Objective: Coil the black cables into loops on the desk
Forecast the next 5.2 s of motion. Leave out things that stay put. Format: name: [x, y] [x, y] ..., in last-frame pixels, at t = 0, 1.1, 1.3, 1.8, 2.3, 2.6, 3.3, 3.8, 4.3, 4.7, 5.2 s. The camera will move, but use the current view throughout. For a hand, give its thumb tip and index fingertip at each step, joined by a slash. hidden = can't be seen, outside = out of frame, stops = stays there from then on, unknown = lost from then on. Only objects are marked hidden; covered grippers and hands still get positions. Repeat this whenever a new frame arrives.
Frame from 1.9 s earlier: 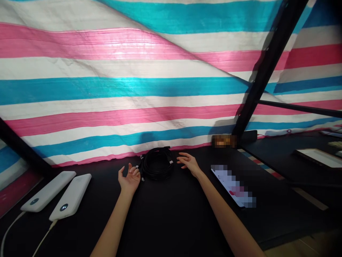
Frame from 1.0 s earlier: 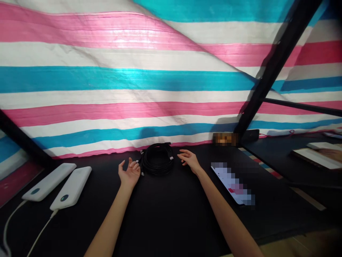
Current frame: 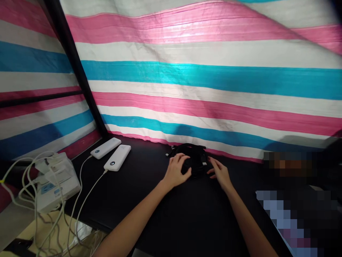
bundle of coiled black cables: [189, 160] [174, 156] [162, 153] [148, 151] [147, 151] [147, 152] [147, 149] [147, 152] stops
left hand: [188, 168]/[189, 158] [187, 170]/[179, 167] [175, 163]/[170, 163] [161, 159]/[156, 158] [162, 156]/[157, 154] [160, 153]/[159, 154] [150, 145]/[149, 145] [159, 151]/[160, 150] [151, 146]/[153, 146] [163, 155]/[160, 150] [161, 153]/[156, 156]
right hand: [210, 159]/[209, 157] [199, 165]/[197, 160] [199, 165]/[197, 161] [199, 165]/[197, 161] [196, 169]/[196, 161] [196, 168]/[196, 161] [197, 168]/[196, 161] stops

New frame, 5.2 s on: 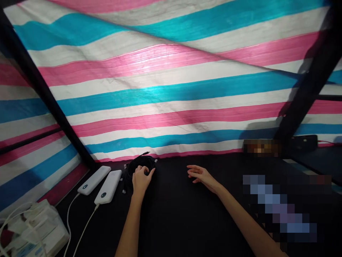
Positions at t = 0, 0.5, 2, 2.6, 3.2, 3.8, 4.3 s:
single black cable: [140, 165] [145, 163] [184, 195] [189, 198] [189, 193] [178, 176] [180, 174]
left hand: [152, 169]/[149, 174] [138, 162]/[141, 166] [178, 178]/[175, 179] [178, 175]/[178, 183] [175, 172]/[179, 178] [159, 164]/[161, 167] [168, 166]/[171, 168]
right hand: [189, 171]/[187, 167] [189, 171]/[187, 167] [186, 181]/[185, 169] [185, 176]/[186, 169] [190, 166]/[192, 159] [192, 164]/[191, 159] [192, 164]/[192, 158]

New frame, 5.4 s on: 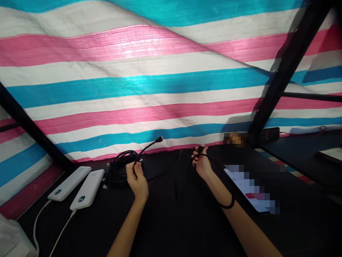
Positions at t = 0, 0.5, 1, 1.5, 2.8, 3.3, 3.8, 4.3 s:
single black cable: [179, 171] [179, 177] [178, 177] [168, 166] [174, 173] [171, 175] [167, 180] [176, 199]
left hand: [136, 164]/[140, 165] [126, 162]/[130, 161] [138, 161]/[142, 161] [146, 159]/[154, 159] [171, 173]/[166, 168] [158, 177]/[158, 171] [149, 175]/[153, 167] [160, 179]/[168, 175]
right hand: [207, 144]/[198, 149] [215, 143]/[208, 146] [210, 142]/[204, 146] [199, 145]/[196, 148] [186, 152]/[188, 155] [189, 152]/[187, 157] [188, 155]/[186, 160] [172, 175]/[173, 175]

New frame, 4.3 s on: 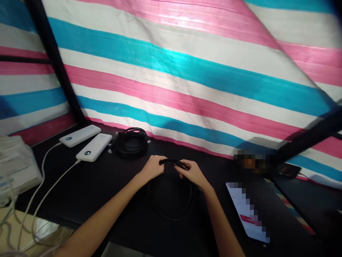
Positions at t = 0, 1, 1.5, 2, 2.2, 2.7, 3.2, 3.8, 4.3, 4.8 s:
single black cable: [172, 189] [179, 161] [176, 161] [176, 164] [174, 164] [184, 154] [174, 151] [176, 153] [174, 172] [173, 175]
left hand: [162, 165]/[170, 165] [165, 150]/[166, 156] [165, 150]/[164, 155] [165, 152]/[164, 156] [164, 151]/[163, 156] [170, 155]/[163, 157] [173, 159]/[173, 168] [170, 157]/[164, 158] [170, 161]/[164, 163] [170, 159]/[165, 160]
right hand: [176, 167]/[176, 167] [192, 153]/[193, 153] [190, 153]/[188, 161] [188, 157]/[190, 156] [189, 156]/[190, 165] [200, 150]/[199, 162] [181, 158]/[184, 175] [189, 153]/[188, 150] [179, 160]/[183, 151] [180, 158]/[177, 155]

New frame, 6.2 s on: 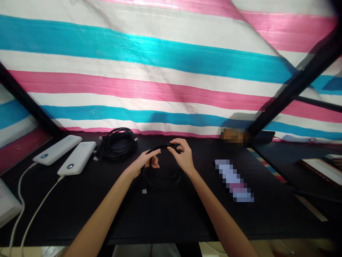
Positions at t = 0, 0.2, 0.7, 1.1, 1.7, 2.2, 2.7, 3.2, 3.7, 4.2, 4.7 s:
single black cable: [163, 167] [161, 166] [161, 166] [159, 159] [168, 147] [160, 154] [162, 163] [162, 165] [162, 168] stops
left hand: [159, 149]/[161, 153] [154, 142]/[158, 154] [156, 146]/[152, 158] [150, 140]/[143, 156] [155, 145]/[151, 161] [150, 142]/[149, 155] [161, 152]/[148, 163] [160, 152]/[159, 156] [161, 154]/[160, 157] [160, 153]/[160, 159] [160, 153]/[159, 161]
right hand: [170, 147]/[171, 143] [170, 147]/[171, 143] [166, 150]/[166, 143] [166, 149]/[169, 139] [181, 141]/[188, 155] [170, 146]/[173, 141] [167, 152]/[166, 143] [168, 148]/[167, 146] [169, 148]/[168, 149] [168, 151]/[167, 150] [172, 148]/[168, 149]

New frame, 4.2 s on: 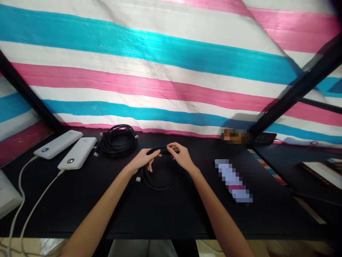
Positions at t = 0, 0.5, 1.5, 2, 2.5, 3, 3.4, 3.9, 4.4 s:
single black cable: [161, 168] [162, 168] [171, 157] [170, 158] [164, 154] [164, 156] [164, 158] [163, 158] [161, 148]
left hand: [160, 151]/[160, 156] [160, 150]/[159, 159] [162, 150]/[160, 152] [160, 150]/[157, 155] [155, 146]/[152, 153] [155, 152]/[154, 152] [152, 152]/[151, 146] [172, 174]/[174, 169] [164, 161]/[168, 158]
right hand: [169, 149]/[168, 148] [172, 146]/[168, 147] [179, 140]/[176, 137] [178, 140]/[176, 139] [173, 147]/[172, 146] [174, 148]/[173, 151] [176, 149]/[174, 149] [177, 149]/[175, 149] [176, 150]/[178, 148]

